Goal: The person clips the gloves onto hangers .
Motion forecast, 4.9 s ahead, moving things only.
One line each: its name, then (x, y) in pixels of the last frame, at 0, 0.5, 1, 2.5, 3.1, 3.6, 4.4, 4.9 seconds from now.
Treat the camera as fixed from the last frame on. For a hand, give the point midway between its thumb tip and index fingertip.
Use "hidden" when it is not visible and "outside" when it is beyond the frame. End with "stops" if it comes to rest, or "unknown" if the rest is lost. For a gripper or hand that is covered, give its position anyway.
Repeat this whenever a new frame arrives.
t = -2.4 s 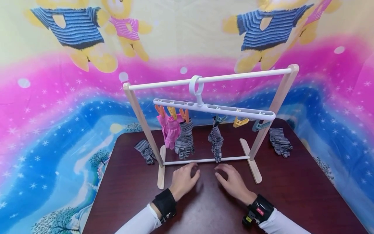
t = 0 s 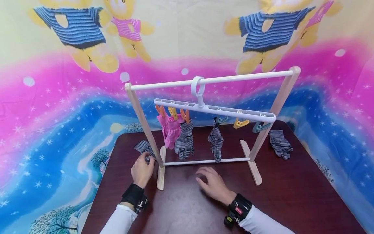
grey striped glove: (144, 149) (144, 149) (143, 147) (142, 152) (139, 150) (138, 149) (133, 149) (130, 152)
left hand: (151, 155) (150, 152) (152, 148) (148, 161) (141, 153) (138, 148) (134, 149) (130, 151)
right hand: (198, 177) (193, 176) (192, 176) (190, 175) (191, 174) (192, 173) (196, 172) (197, 173)

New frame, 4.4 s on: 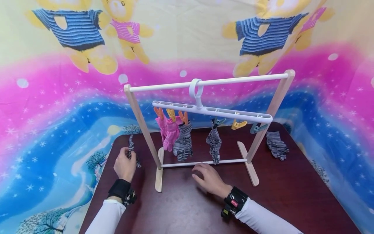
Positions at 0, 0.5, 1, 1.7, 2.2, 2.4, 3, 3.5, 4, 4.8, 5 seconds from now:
grey striped glove: (131, 150) (128, 153) (128, 154) (134, 157) (147, 162) (154, 164) (171, 167) (189, 169) (204, 170) (224, 171) (225, 170)
left hand: (132, 150) (128, 152) (126, 156) (132, 161) (145, 167) (151, 169) (169, 172) (188, 175) (203, 176) (223, 176) (224, 175)
right hand: (194, 174) (195, 174) (196, 174) (200, 175) (205, 175) (208, 175) (219, 170) (224, 165) (230, 158) (236, 144) (236, 141)

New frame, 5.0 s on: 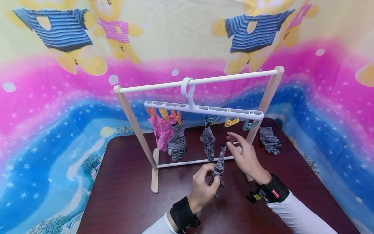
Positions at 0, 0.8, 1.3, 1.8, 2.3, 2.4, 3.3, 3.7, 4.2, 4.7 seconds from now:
grey striped glove: (219, 168) (219, 167) (218, 164) (220, 160) (219, 153) (219, 150) (218, 145) (217, 143) stops
left hand: (218, 173) (219, 172) (218, 170) (220, 167) (219, 160) (218, 158) (216, 152) (213, 150) stops
right hand: (230, 138) (231, 123) (229, 118) (226, 119) (225, 116) stops

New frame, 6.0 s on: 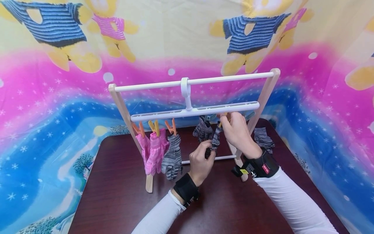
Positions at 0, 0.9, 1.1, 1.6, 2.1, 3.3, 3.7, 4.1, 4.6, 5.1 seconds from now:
left hand: (214, 148) (215, 148) (214, 148) (215, 148) (216, 148) (212, 151) (211, 154) (209, 155) (207, 160) (206, 162)
right hand: (222, 115) (221, 116) (220, 115) (223, 109) (222, 109) (222, 119) (224, 118) (225, 123) (228, 131) (230, 136)

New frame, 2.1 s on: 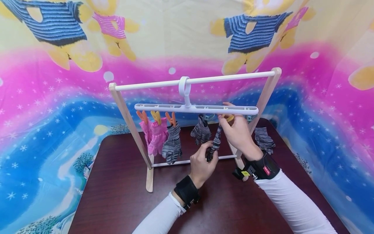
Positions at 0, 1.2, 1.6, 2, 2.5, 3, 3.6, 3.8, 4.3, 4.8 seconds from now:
left hand: (217, 148) (213, 151) (211, 153) (210, 155) (208, 160) (206, 162) (204, 164) (204, 164) (205, 166) (208, 169)
right hand: (223, 108) (223, 118) (224, 118) (226, 122) (229, 130) (231, 136) (233, 142) (233, 145) (233, 152) (235, 157)

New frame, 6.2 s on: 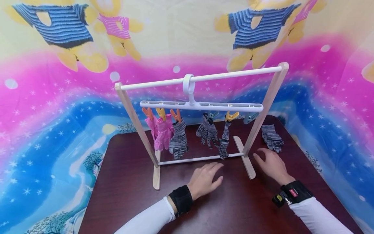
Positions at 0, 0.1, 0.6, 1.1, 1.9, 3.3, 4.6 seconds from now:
left hand: (224, 170) (225, 170) (230, 170) (236, 176) (242, 177) (243, 179) (239, 178)
right hand: (258, 152) (260, 152) (264, 148) (267, 145) (267, 138) (270, 139) (273, 144)

